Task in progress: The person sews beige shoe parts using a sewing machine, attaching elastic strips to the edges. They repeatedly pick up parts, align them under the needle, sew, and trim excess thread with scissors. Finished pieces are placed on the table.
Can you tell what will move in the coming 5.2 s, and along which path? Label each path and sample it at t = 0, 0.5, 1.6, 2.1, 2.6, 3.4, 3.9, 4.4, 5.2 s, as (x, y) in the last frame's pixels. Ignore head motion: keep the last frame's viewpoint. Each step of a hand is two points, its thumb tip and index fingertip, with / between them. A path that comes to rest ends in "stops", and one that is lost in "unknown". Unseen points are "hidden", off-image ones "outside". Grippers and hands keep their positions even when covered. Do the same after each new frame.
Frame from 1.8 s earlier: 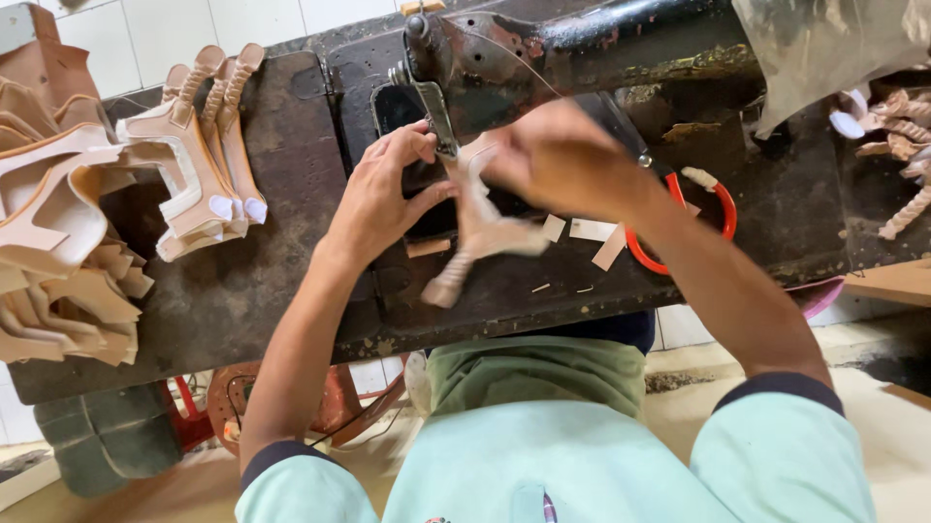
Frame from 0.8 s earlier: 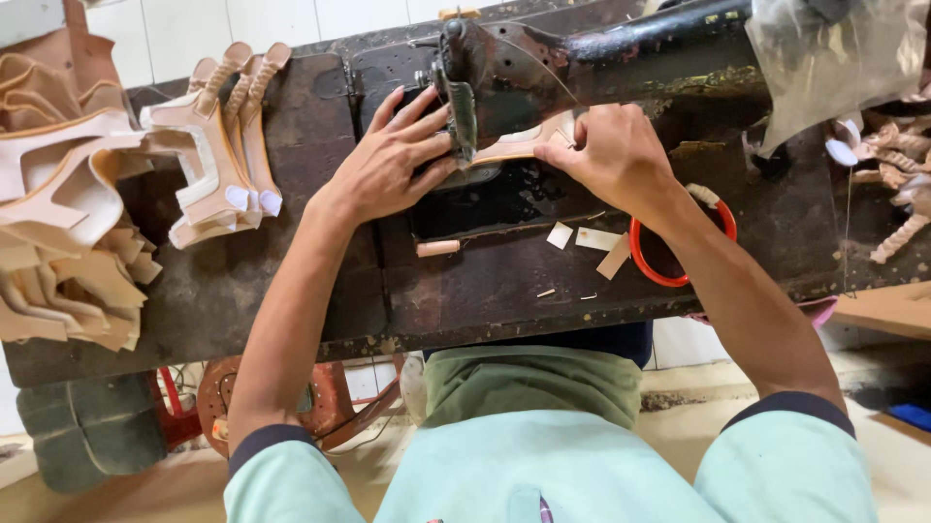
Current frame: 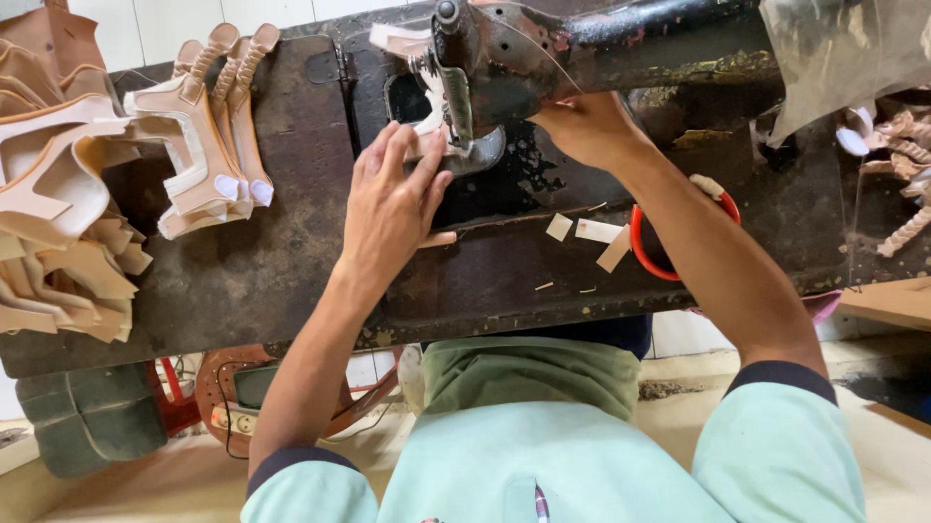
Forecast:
beige shoe part with ruched strap: (425, 90) (366, 123) (368, 128) (359, 102) (390, 93) stops
beige shoe part with white lining: hidden hidden hidden hidden hidden outside (384, 203) (485, 208) (501, 230)
left hand: (446, 175)/(440, 133) (450, 181)/(442, 160) (458, 179)/(440, 141) (453, 157)/(435, 121) (406, 174)/(382, 150) (23, 183)/outside (350, 282)/(334, 269) (452, 274)/(451, 257) (470, 275)/(466, 251)
right hand: (518, 110)/(529, 128) (513, 109)/(518, 118) (542, 156)/(543, 109) unknown

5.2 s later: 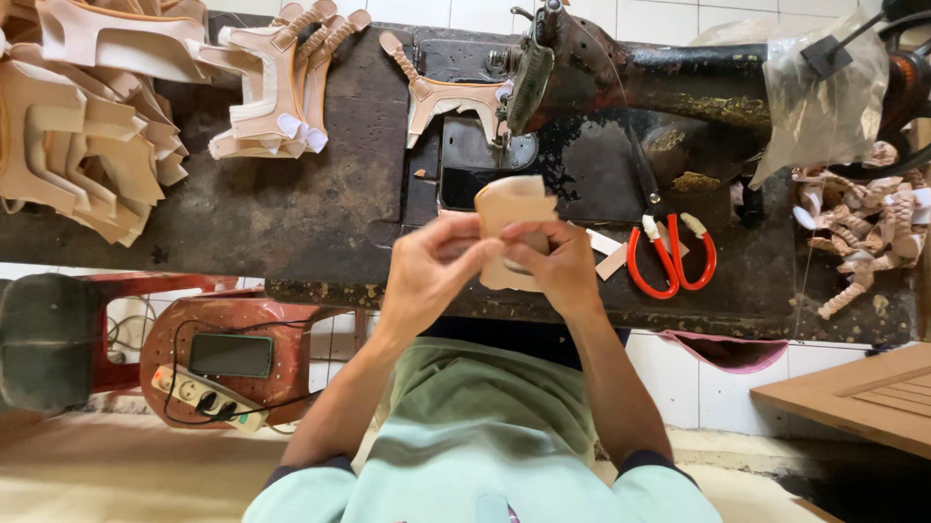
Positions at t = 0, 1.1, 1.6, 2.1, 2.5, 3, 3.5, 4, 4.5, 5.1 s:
beige shoe part with ruched strap: (451, 97) (451, 97) (451, 97) (451, 97) (451, 97) (451, 97) (441, 76) (437, 37) outside (264, 76)
beige shoe part with white lining: (515, 230) (536, 213) (537, 202) (543, 187) (542, 183) (548, 172) (539, 159) stops
red-handled scissors: (662, 225) (662, 225) (662, 225) (662, 225) (662, 225) (662, 224) (651, 216) (591, 180) (615, 185) (637, 196)
left hand: (490, 248)/(488, 230) (486, 214)/(495, 187) (490, 212)/(500, 186) (496, 196)/(503, 175) (499, 193)/(505, 170) (498, 183)/(503, 168) (481, 125)/(480, 105) (506, 71)/(508, 42) outside (275, 119)/(239, 96)
right hand: (504, 246)/(506, 233) (509, 182)/(535, 172) (522, 171)/(537, 155) (559, 103)/(575, 38) (561, 156)/(577, 154) (659, 242)/(683, 210) (631, 241)/(659, 197) (565, 211)/(598, 177) (601, 195)/(621, 165) (627, 207)/(650, 177)

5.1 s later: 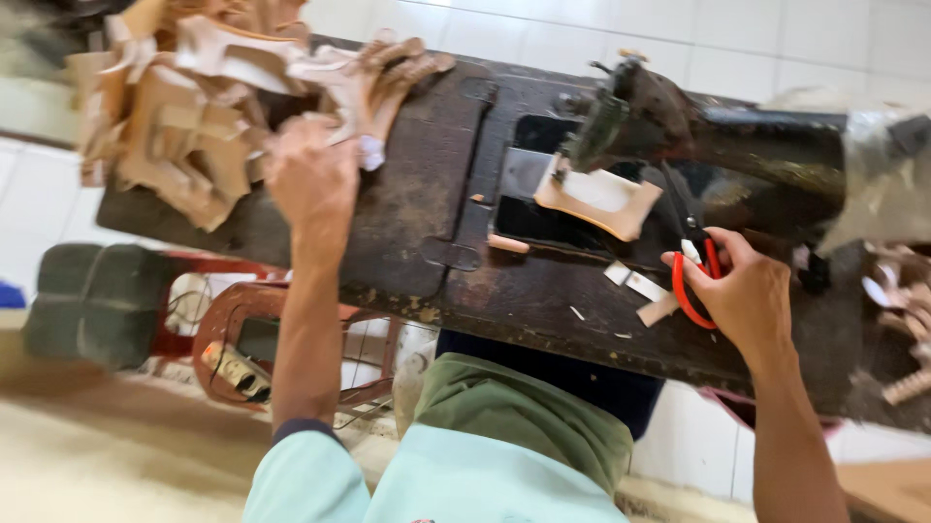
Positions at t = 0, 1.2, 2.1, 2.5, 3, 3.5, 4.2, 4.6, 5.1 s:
beige shoe part with white lining: (596, 198) (607, 192) (591, 201) (594, 206) (593, 204) (593, 213) (583, 216) (585, 208) (583, 208)
red-handled scissors: (694, 250) (773, 254) stops
left hand: (356, 137)/(329, 115) (573, 206)/(587, 183) (580, 244)/(596, 215) (582, 246)/(599, 214) (582, 246)/(598, 215) (564, 248)/(580, 224) (551, 227)/(561, 215) (553, 248)/(563, 232) (547, 254)/(573, 230)
right hand: (681, 259)/(710, 232) (598, 207)/(604, 190) (647, 201)/(643, 183) (614, 179)/(617, 185) (617, 186)/(620, 192) (614, 187)/(612, 184) (600, 233)/(626, 235) (592, 262)/(581, 249) (591, 259)/(593, 245)

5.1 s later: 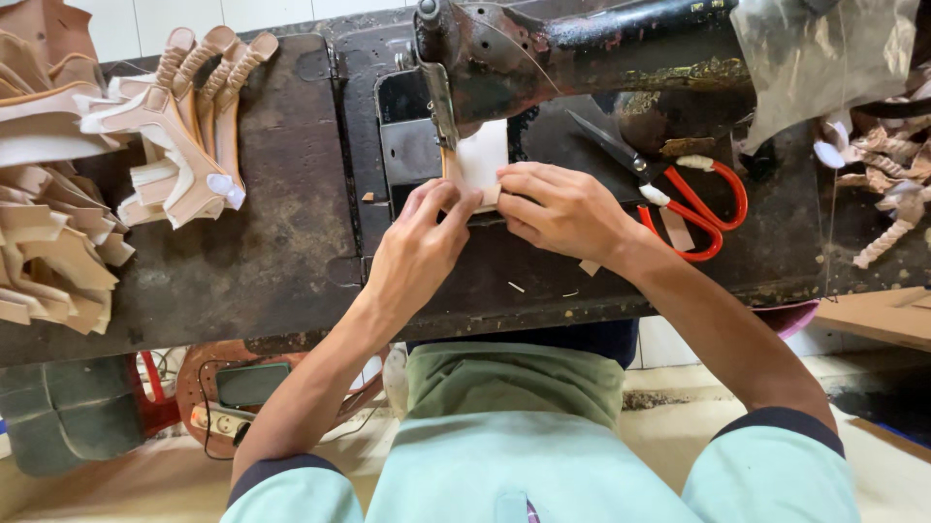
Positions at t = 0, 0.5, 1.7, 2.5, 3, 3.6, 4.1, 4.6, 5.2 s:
beige shoe part with white lining: (479, 163) (479, 151) (497, 140) (473, 144) (393, 157) (391, 153) (388, 97) (394, 100) (384, 109)
left hand: (459, 226)/(475, 193) (452, 206)/(474, 176) (455, 179)/(445, 161) (438, 157)/(435, 129) (447, 193)/(437, 182) (463, 171)/(431, 153) (443, 157)/(417, 145) (376, 111)/(340, 77) (352, 128)/(310, 96)
right hand: (509, 215)/(504, 201) (507, 198)/(497, 182) (482, 180)/(469, 165) (488, 104)/(473, 89) (495, 107)/(481, 93) (488, 118)/(475, 100) (794, 106)/(803, 81) unknown

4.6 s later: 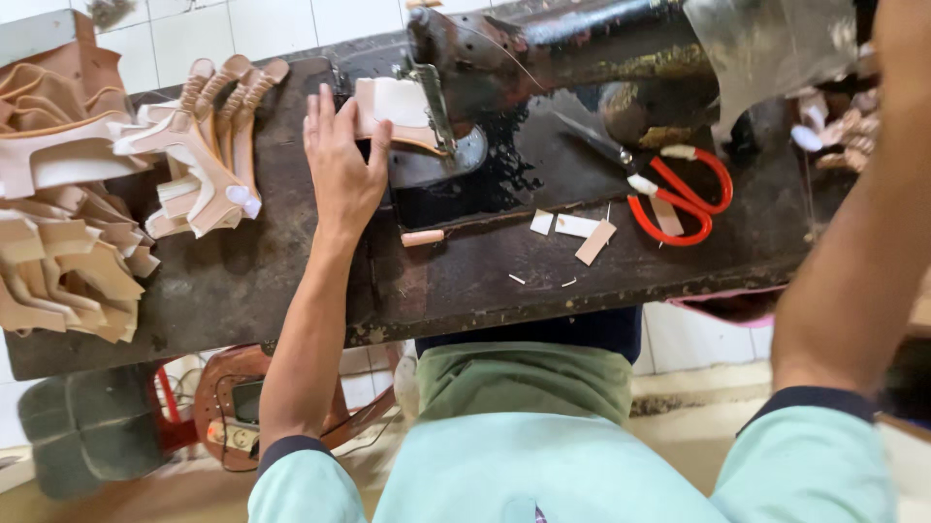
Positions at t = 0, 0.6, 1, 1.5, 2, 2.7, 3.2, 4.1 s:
beige shoe part with white lining: (396, 112) (387, 120) (400, 187) stops
red-handled scissors: (650, 176) (650, 176) (650, 176) (650, 176) (650, 176) (650, 176) (650, 176) (659, 195)
beige ruched elastic strip: hidden hidden hidden hidden outside outside outside (510, 174)
left hand: (379, 121)/(346, 91) (358, 138)/(319, 111) (408, 236)/(379, 210) (513, 233)/(513, 223) (716, 237)/(735, 229) (801, 239)/(816, 228) (803, 232)/(828, 210) (512, 198)/(513, 171)

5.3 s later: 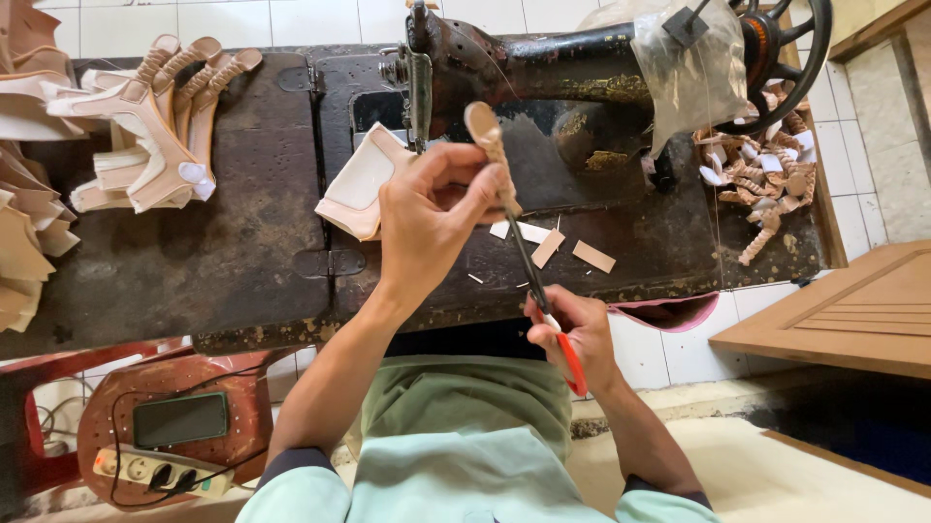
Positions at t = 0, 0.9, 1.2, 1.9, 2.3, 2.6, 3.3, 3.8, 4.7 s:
beige shoe part with white lining: (364, 182) (364, 182) (364, 182) (364, 182) (364, 182) (364, 182) (364, 182) (364, 182) (383, 154)
red-handled scissors: (547, 312) (552, 290) (555, 299) (601, 233) (605, 210) stops
beige ruched elastic strip: (493, 155) (477, 150) (478, 156) (477, 163) (513, 241) (501, 212) (489, 220) (469, 234) (461, 184)
left hand: (491, 172)/(489, 162) (481, 166)/(472, 166) (481, 174)/(477, 171) (477, 189)/(471, 168) (495, 238)/(519, 203) (496, 246)/(498, 206) (482, 256)/(482, 215) (464, 262)/(446, 213) (410, 192)/(409, 163)
right hand: (535, 335)/(533, 315) (534, 294)/(528, 286) (526, 311)/(536, 291) (582, 248)/(605, 213) (532, 225)/(545, 205) (512, 216)/(520, 199) (503, 229)/(509, 216) (609, 211)/(608, 211) (486, 196)/(483, 184)

